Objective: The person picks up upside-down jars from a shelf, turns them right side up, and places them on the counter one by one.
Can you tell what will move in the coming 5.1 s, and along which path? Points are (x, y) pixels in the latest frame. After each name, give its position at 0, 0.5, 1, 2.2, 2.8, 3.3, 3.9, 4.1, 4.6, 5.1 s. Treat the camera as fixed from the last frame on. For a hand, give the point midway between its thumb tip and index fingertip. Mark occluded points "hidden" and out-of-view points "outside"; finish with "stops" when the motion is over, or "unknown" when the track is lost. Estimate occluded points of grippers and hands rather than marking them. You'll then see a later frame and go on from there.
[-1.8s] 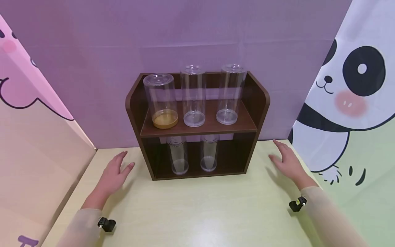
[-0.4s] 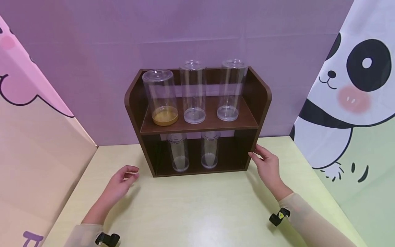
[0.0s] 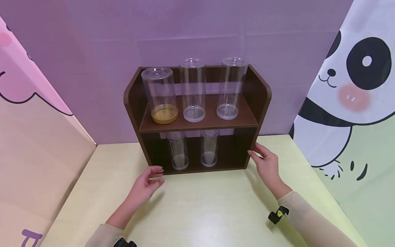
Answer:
slim clear plastic jar with clear lid: (178, 150) (178, 150) (178, 150) (187, 170) (194, 172) (199, 175) (200, 175) (200, 174) (203, 169) (197, 165)
left hand: (159, 173) (169, 159) (172, 156) (182, 179) (187, 181) (192, 183) (194, 182) (194, 183) (188, 180) (172, 169)
right hand: (242, 146) (242, 145) (242, 145) (242, 145) (221, 153) (194, 161) (193, 161) (194, 160) (204, 157) (215, 163)

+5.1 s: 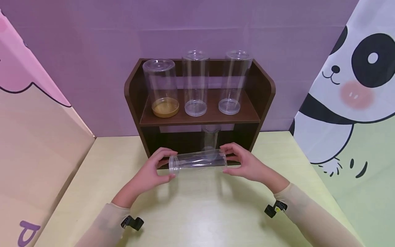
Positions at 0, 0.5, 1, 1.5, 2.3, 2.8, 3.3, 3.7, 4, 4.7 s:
slim clear plastic jar with clear lid: (197, 161) (198, 161) (195, 160) (195, 163) (197, 166) (193, 166) (173, 165) (159, 165) (154, 165) (152, 165)
left hand: (172, 164) (172, 162) (171, 153) (182, 147) (193, 149) (189, 150) (169, 150) (154, 150) (148, 150) (146, 152)
right hand: (215, 159) (215, 161) (210, 168) (199, 175) (194, 175) (194, 174) (198, 174) stops

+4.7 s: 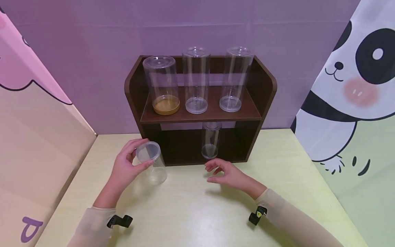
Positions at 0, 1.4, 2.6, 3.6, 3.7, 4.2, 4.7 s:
slim clear plastic jar with clear lid: (211, 140) (211, 140) (211, 140) (211, 140) (211, 140) (212, 141) (211, 151)
left hand: (147, 149) (135, 138) (133, 107) stops
right hand: (201, 172) (201, 174) (203, 169) (206, 146) (206, 145) (205, 147) (206, 157)

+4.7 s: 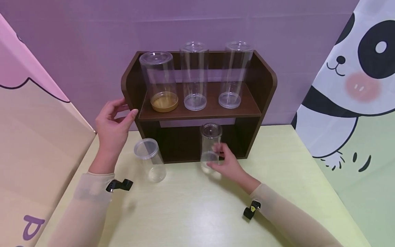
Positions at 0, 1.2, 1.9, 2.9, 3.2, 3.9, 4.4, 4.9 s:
slim clear plastic jar with clear lid: (210, 148) (208, 159) (207, 163) (211, 162) stops
left hand: (130, 105) (175, 135) (200, 149) (182, 163) (183, 166) stops
right hand: (205, 155) (203, 167) (202, 169) (218, 159) (218, 158) (220, 158) (224, 156) (226, 154)

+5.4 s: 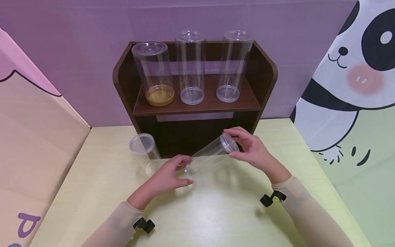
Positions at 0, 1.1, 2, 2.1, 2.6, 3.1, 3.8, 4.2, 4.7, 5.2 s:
slim clear plastic jar with clear lid: (210, 155) (208, 159) (204, 157) (201, 156) (187, 155) (177, 155) (173, 155) stops
left hand: (187, 169) (202, 174) (184, 177) (181, 178) (174, 181) (174, 183) (174, 186) (174, 186) (176, 186) (179, 188)
right hand: (220, 143) (203, 146) (198, 143) (195, 143) (179, 142) (168, 142) (163, 143) (163, 143) (169, 141) (203, 137)

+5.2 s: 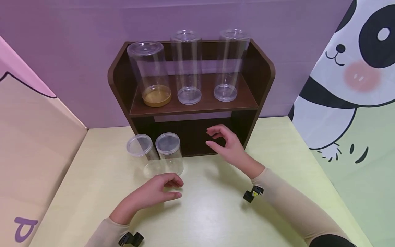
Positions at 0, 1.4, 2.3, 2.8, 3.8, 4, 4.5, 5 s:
wide clear plastic jar with gold lid: (151, 74) (151, 74) (151, 74) (151, 74) (152, 74) (152, 74) (152, 76) (154, 88)
left hand: (177, 189) (181, 189) (165, 144) (146, 95) (145, 76) (146, 77) (145, 80) (146, 92)
right hand: (201, 137) (244, 120) stops

